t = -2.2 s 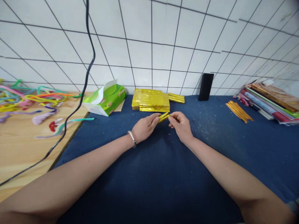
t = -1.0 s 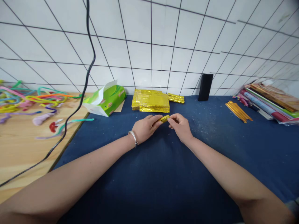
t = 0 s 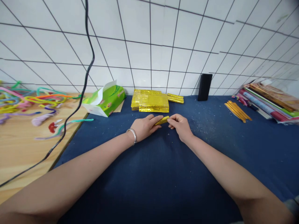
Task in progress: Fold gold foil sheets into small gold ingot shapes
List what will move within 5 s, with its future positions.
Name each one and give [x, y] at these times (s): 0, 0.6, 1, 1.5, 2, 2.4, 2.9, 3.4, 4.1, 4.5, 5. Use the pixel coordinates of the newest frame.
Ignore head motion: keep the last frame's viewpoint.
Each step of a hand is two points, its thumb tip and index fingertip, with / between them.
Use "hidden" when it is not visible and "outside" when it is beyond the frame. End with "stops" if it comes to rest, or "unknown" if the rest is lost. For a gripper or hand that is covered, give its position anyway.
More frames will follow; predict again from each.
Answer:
narrow folded gold foil piece: [163, 120] [160, 122] [160, 122] [159, 121] [157, 121] [157, 120] [159, 118] [159, 119] [159, 124] stops
left hand: [160, 126]/[162, 116] [160, 127]/[163, 118] [159, 128]/[162, 119] [158, 126]/[160, 120] [157, 126]/[156, 120] [156, 124]/[155, 119] [153, 119]/[152, 116] [152, 118]/[150, 118] [154, 126]/[157, 121] [154, 126]/[158, 121] [153, 123]/[157, 120]
right hand: [169, 119]/[170, 121] [167, 122]/[165, 116] [168, 120]/[167, 118] [168, 120]/[167, 119] [168, 121]/[166, 119] [168, 120]/[167, 119] [168, 120]/[169, 119] [168, 121]/[169, 121] [164, 127]/[163, 124] [164, 126]/[162, 124] [165, 125]/[161, 119]

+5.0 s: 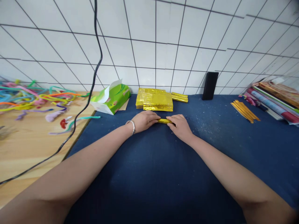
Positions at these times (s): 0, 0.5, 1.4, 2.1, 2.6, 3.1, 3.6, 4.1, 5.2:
left hand: [157, 121]/[161, 118] [158, 123]/[162, 119] [158, 123]/[162, 118] [151, 113]/[155, 111] [158, 124]/[159, 121] [160, 124]/[160, 121] [163, 127]/[165, 121] stops
right hand: [169, 124]/[165, 118] [169, 124]/[167, 121] [169, 125]/[166, 120] [170, 126]/[169, 117] [170, 126]/[169, 118] [169, 127]/[171, 115] [170, 127]/[167, 121] [169, 126]/[167, 121] [170, 124]/[171, 125]

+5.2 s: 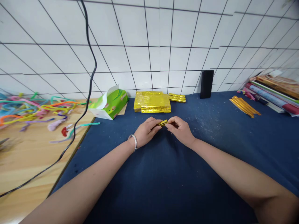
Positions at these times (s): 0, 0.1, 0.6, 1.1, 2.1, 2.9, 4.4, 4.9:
narrow folded gold foil piece: [163, 123] [163, 123] [163, 124] [163, 124] [164, 126] [165, 129] [161, 126] [161, 128]
left hand: [160, 127]/[165, 122] [160, 127]/[165, 121] [160, 128]/[165, 122] [159, 126]/[160, 125] [161, 127]/[161, 127] [162, 129]/[162, 129] [161, 130]/[164, 124] [161, 131]/[162, 126]
right hand: [167, 125]/[169, 126] [168, 125]/[169, 126] [167, 126]/[167, 127] [167, 126]/[168, 126] [166, 128]/[165, 129] [167, 129]/[166, 132] [168, 126]/[166, 126] [167, 129]/[165, 130]

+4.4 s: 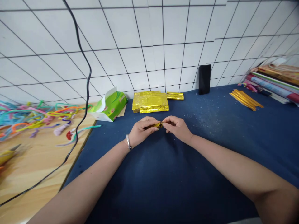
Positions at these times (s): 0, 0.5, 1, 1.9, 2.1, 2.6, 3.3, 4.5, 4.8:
narrow folded gold foil piece: [158, 125] [158, 126] [159, 128] [156, 126] [156, 126] [155, 124] [158, 125] [172, 92] [173, 93]
left hand: [157, 129]/[160, 123] [158, 129]/[159, 124] [161, 133]/[161, 125] [157, 131]/[157, 125] [158, 131]/[157, 124] [148, 129]/[149, 121] [149, 129]/[147, 128] [150, 123]/[153, 122] [150, 122]/[152, 122]
right hand: [164, 124]/[163, 125] [164, 127]/[162, 128] [166, 127]/[166, 130] [162, 129]/[159, 125] [163, 128]/[160, 125] [166, 125]/[161, 120] [164, 127]/[160, 119] [178, 96]/[176, 94] [164, 108]/[166, 103]

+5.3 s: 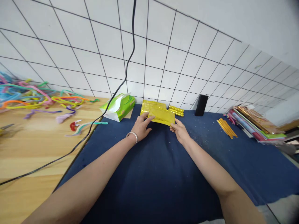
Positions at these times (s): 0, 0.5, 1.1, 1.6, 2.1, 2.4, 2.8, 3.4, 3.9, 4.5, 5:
gold foil sheet with tan paper back: [160, 116] [160, 120] [152, 137] [150, 135] [153, 132] [154, 131] [154, 130] [153, 130] [155, 129] [157, 127] [157, 127]
left hand: [151, 129]/[155, 117] [143, 121]/[144, 112] [145, 129]/[144, 130] [141, 134]/[144, 132] unknown
right hand: [173, 124]/[172, 119] [170, 130]/[168, 130] [165, 135]/[163, 127] [164, 143]/[158, 143] [161, 138]/[161, 140] [163, 133]/[165, 135] [163, 133]/[165, 133] [164, 133]/[165, 131] [166, 133]/[167, 134] [169, 129]/[167, 129] [170, 129]/[167, 127]

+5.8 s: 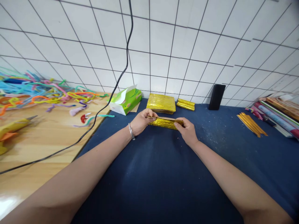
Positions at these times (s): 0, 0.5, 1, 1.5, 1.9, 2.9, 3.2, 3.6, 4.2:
gold foil sheet with tan paper back: [165, 123] [165, 122] [165, 122] [165, 123] [164, 121] [154, 135] stops
left hand: [156, 119]/[152, 117] [157, 118]/[156, 115] [156, 118]/[156, 113] [156, 118]/[156, 113] [153, 117]/[156, 116] [150, 135]/[149, 134] [148, 136]/[149, 133] [146, 138]/[152, 135] [151, 138]/[153, 136]
right hand: [177, 123]/[175, 122] [176, 123]/[176, 120] [179, 122]/[177, 120] [180, 122]/[176, 121] [177, 123]/[172, 120] [168, 142]/[164, 144] [166, 143]/[164, 145] [166, 142]/[164, 141] [165, 141]/[163, 141]

